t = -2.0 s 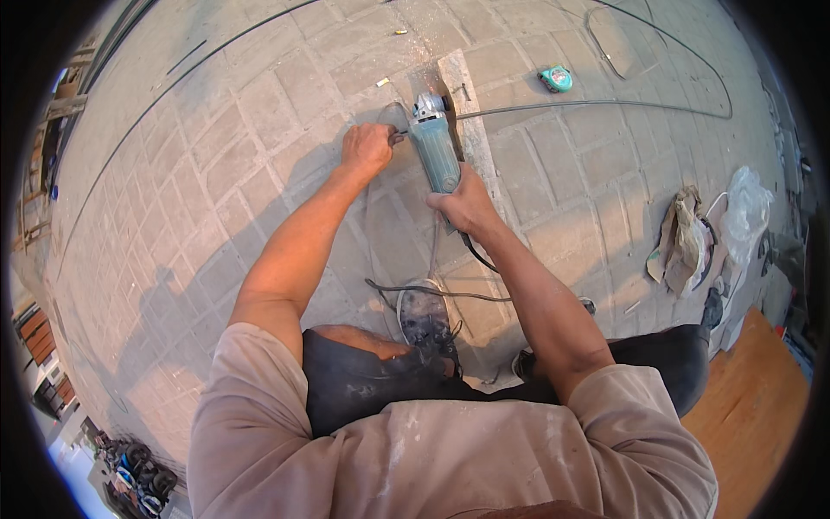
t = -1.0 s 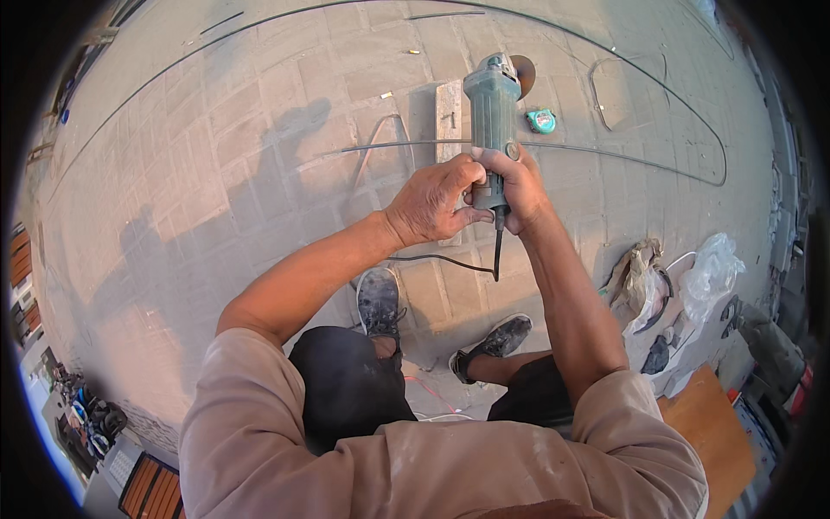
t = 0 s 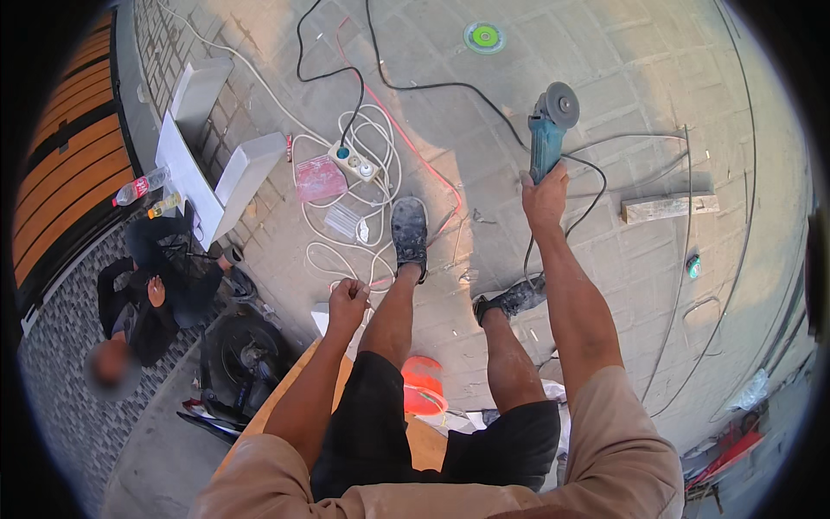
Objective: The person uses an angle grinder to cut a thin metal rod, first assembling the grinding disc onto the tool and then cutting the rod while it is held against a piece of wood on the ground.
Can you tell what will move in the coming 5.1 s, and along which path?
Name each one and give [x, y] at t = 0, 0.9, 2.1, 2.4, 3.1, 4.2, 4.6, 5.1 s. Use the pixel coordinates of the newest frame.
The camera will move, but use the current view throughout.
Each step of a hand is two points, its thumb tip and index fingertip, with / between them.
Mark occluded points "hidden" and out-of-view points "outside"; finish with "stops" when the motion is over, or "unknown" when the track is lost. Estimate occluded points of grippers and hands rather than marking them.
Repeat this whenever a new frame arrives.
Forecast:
teal angle grinder: [547, 140] [502, 98] [530, 86] [472, 108] [493, 199] [466, 178] [490, 213] [527, 260]
grey cutting disc: [562, 105] [509, 55] [532, 55] [482, 61] [540, 139] [526, 113] [561, 146] [595, 229]
small metal lock nut: [564, 104] [511, 53] [534, 55] [537, 70] [543, 139] [559, 145] [566, 148] hidden
cream power strip: [353, 162] [350, 156] [335, 176] [335, 176] [335, 176] hidden hidden hidden
left hand: [367, 285]/[364, 286] [350, 167]/[361, 168] [361, 259]/[365, 263] [444, 156]/[443, 141] [498, 167]/[478, 138] [505, 132]/[479, 60] [526, 158]/[513, 81] [556, 215]/[566, 143]
right hand: [525, 177]/[562, 161] [351, 157]/[346, 142] [529, 112]/[563, 120] [488, 133]/[502, 144] [506, 217]/[510, 207] [598, 207]/[601, 212] [610, 201]/[610, 198] [611, 177]/[603, 173]

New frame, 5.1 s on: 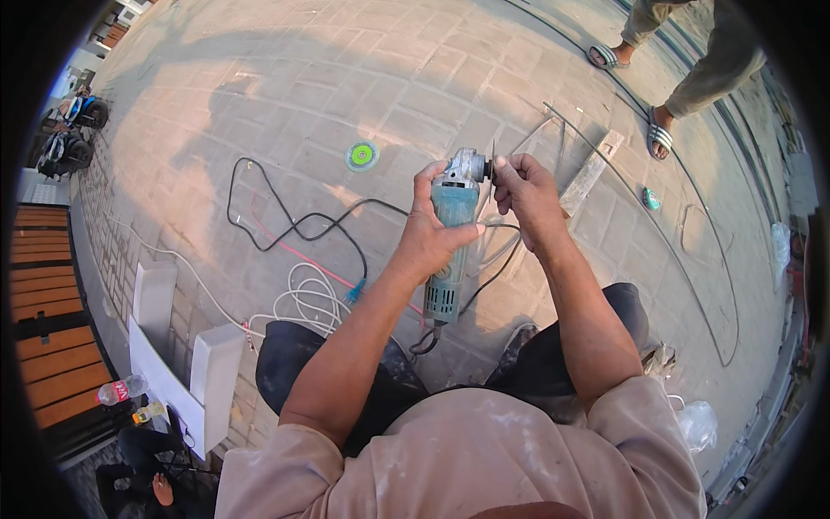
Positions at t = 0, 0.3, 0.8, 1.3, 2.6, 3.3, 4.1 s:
teal angle grinder: [451, 234] [453, 235] [446, 239] [445, 242] [437, 246] [429, 251] [345, 267]
grey cutting disc: [493, 169] [484, 166] [482, 173] [473, 173] [465, 172] [467, 175] hidden
left hand: [482, 228]/[446, 167] [477, 222]/[442, 173] [469, 226]/[441, 177] [463, 226]/[438, 182] [451, 225]/[430, 187] [440, 229]/[431, 194] [343, 252]/[335, 225]
right hand: [499, 160]/[494, 168] [498, 166]/[496, 160] [473, 172]/[494, 155] [477, 178]/[472, 165] [475, 174]/[469, 168] [487, 164]/[480, 159] [367, 168]/[366, 138]

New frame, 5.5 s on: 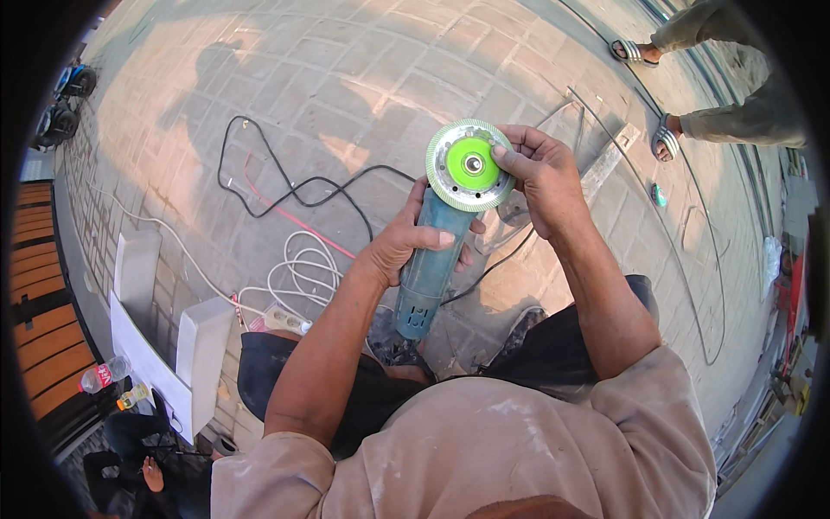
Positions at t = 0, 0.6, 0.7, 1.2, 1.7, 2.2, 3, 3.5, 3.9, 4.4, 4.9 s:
teal angle grinder: [434, 247] [437, 242] [439, 240] [442, 237] [449, 219] [436, 221] [474, 236] stops
green and silver cutting disc: [471, 165] [474, 158] [476, 156] [479, 154] [465, 144] [456, 146] [514, 163] [521, 171] [518, 168] stops
small metal lock nut: hidden hidden hidden hidden hidden [575, 149] [526, 163] [531, 172] [529, 168] stops
left hand: [451, 239]/[454, 176] [454, 227]/[460, 175] [456, 226]/[462, 174] [459, 223]/[463, 172] [461, 205]/[475, 174] [450, 206]/[457, 170] [500, 225]/[488, 171] [500, 232]/[487, 176] [502, 228]/[486, 173] stops
right hand: [495, 149]/[488, 135] [510, 189]/[508, 183] [513, 187]/[510, 180] [515, 185]/[511, 177] [588, 166]/[587, 164] [570, 152]/[570, 148] [533, 176]/[529, 152] [527, 183]/[532, 168] [527, 182]/[533, 164] [524, 170]/[534, 156] [527, 173]/[537, 161]

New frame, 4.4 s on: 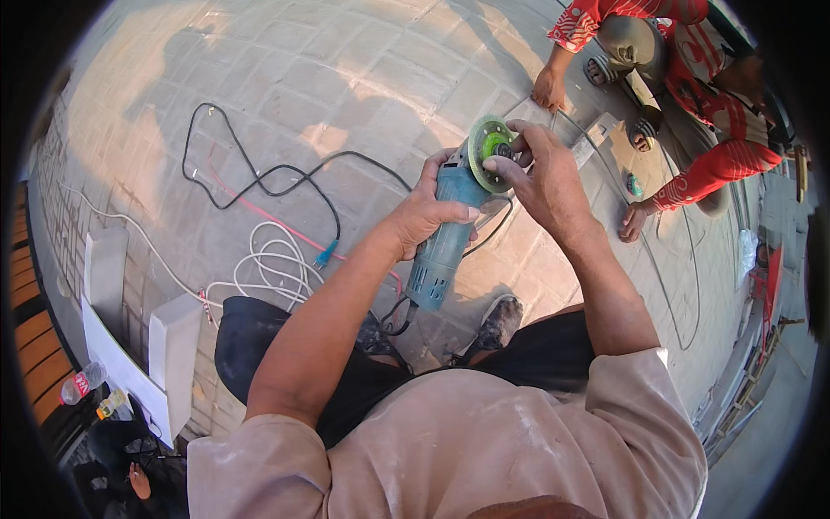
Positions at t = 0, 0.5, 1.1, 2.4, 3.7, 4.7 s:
teal angle grinder: [449, 223] [448, 223] [455, 209] [459, 211] [446, 211] [466, 196]
green and silver cutting disc: [493, 153] [493, 151] [504, 152] [507, 152] [492, 137] [517, 131]
small metal lock nut: [502, 152] [503, 151] [517, 155] [515, 149] [496, 137] [525, 131]
left hand: [474, 213]/[455, 156] [476, 212]/[455, 153] [490, 208]/[460, 142] [489, 204]/[460, 139] [477, 197]/[446, 143] [502, 195]/[460, 118]
right hand: [499, 157]/[510, 142] [502, 160]/[513, 148] [516, 158]/[518, 147] [516, 143]/[515, 148] [488, 164]/[502, 100] [518, 147]/[529, 107]

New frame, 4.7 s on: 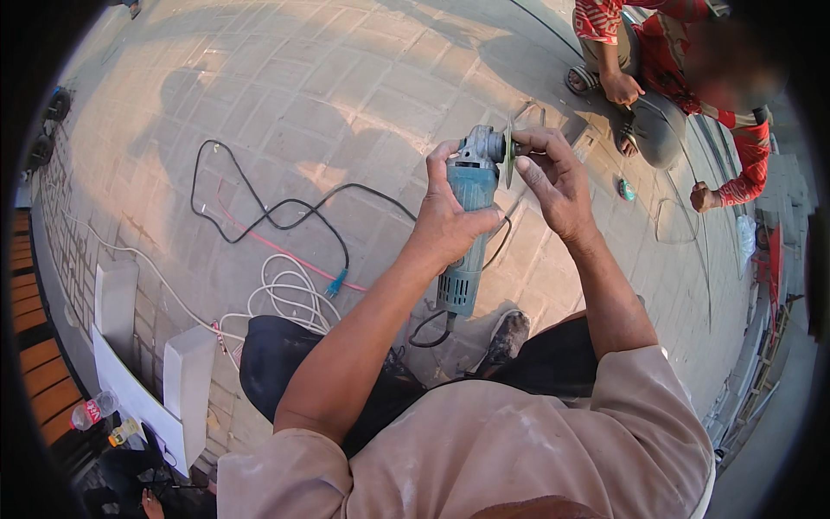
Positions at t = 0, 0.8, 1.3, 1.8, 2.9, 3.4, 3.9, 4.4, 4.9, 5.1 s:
teal angle grinder: [468, 218] [485, 175] [475, 184] [457, 218] [460, 265] [467, 244] [461, 224] [470, 207] [474, 196] [476, 197]
green and silver cutting disc: [508, 154] [528, 146] [522, 148] [497, 154] [498, 175] [497, 158] [499, 143] [523, 154] stops
left hand: [500, 214]/[457, 147] [491, 207]/[469, 137] [490, 207]/[466, 136] [486, 211]/[450, 150] [487, 254]/[477, 184] [499, 233]/[466, 162] [495, 221]/[446, 135] [493, 219]/[455, 137] stops
right hand: [511, 169]/[517, 130] [528, 161]/[534, 142] [524, 158]/[523, 143] [511, 148]/[507, 143] [480, 219]/[479, 134] [481, 196]/[483, 115] [507, 154]/[517, 130] [531, 153]/[525, 152] [533, 154]/[521, 156] [529, 156]/[515, 170]

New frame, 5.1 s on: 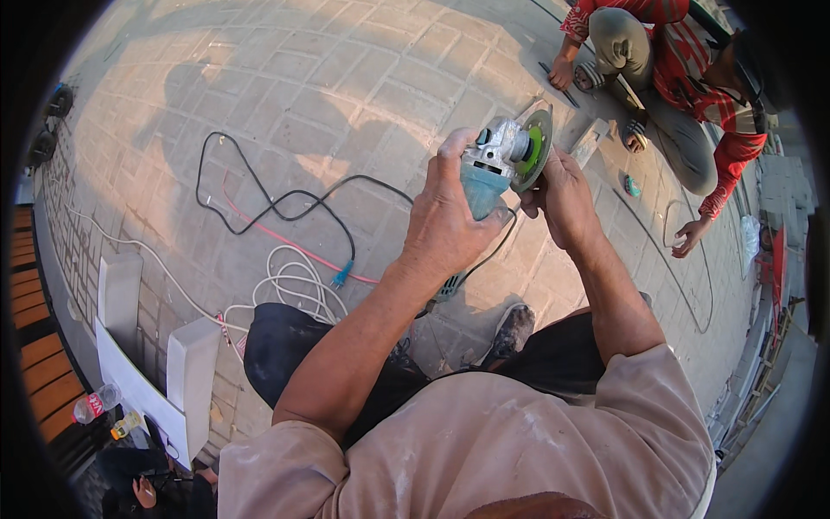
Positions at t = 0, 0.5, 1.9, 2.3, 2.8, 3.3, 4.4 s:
teal angle grinder: [482, 188] [488, 183] [594, 249] [444, 260] [416, 122] [453, 163] [402, 203]
green and silver cutting disc: [533, 151] [537, 156] [540, 170] [507, 130] [451, 133] [430, 135] [378, 169]
small metal lock nut: hidden hidden hidden hidden hidden [430, 133] [377, 168]
teal plug with black cord: [341, 275] [341, 275] [341, 275] [341, 275] [341, 275] [341, 275] [266, 345]
left hand: [496, 212]/[466, 133] [496, 216]/[483, 143] [468, 255]/[450, 183] [502, 239]/[455, 135] [302, 21]/[345, 8] [327, 300]/[322, 306] [248, 358]/[251, 338]
right hand: [536, 149]/[522, 163] [548, 153]/[526, 150] [466, 212]/[448, 125] [485, 156]/[462, 65] [386, 103]/[388, 81] [486, 194]/[488, 163] [273, 339]/[273, 330]

